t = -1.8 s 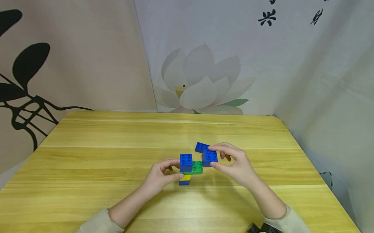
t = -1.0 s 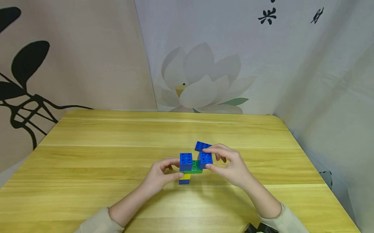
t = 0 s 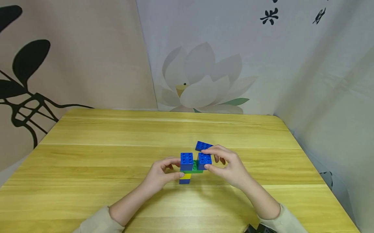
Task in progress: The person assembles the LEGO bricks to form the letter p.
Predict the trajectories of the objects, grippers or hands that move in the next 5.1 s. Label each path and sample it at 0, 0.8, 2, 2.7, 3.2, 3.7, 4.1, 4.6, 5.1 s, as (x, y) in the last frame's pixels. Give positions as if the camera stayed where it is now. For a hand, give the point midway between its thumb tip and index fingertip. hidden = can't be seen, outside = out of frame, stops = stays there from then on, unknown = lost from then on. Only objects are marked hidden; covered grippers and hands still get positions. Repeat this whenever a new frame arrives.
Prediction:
right hand: (200, 159) (203, 157) (209, 146) (206, 147) (206, 149) (207, 147) (208, 145) (208, 141) (209, 140)

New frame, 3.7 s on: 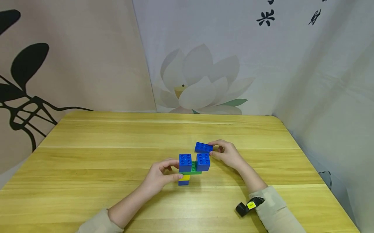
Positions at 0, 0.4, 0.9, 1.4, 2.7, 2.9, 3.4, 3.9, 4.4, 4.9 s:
long flat blue brick: (204, 148) (205, 145) (204, 142) (204, 141) (195, 151) (195, 153) (192, 155) stops
right hand: (206, 148) (206, 146) (207, 142) (207, 141) (199, 151) (198, 153) (195, 156) (194, 157) stops

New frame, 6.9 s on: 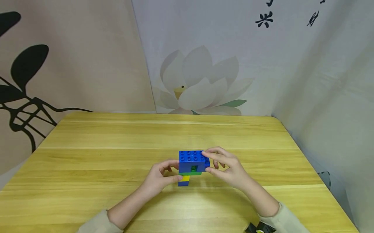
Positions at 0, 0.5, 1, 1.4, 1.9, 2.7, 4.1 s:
blue, yellow and green brick stack: (186, 173) (189, 171) (190, 166) (190, 163) (190, 163) (188, 166) (188, 169)
square blue brick: (203, 166) (206, 161) (206, 153) (205, 150) (204, 150) (201, 153) (200, 157)
long flat blue brick: (192, 157) (195, 150) (196, 142) (195, 139) (194, 140) (192, 143) (190, 149)
left hand: (180, 170) (182, 166) (183, 160) (182, 153) (182, 153) (180, 154) (181, 158)
right hand: (200, 161) (203, 155) (203, 144) (202, 141) (201, 142) (197, 152) (195, 156)

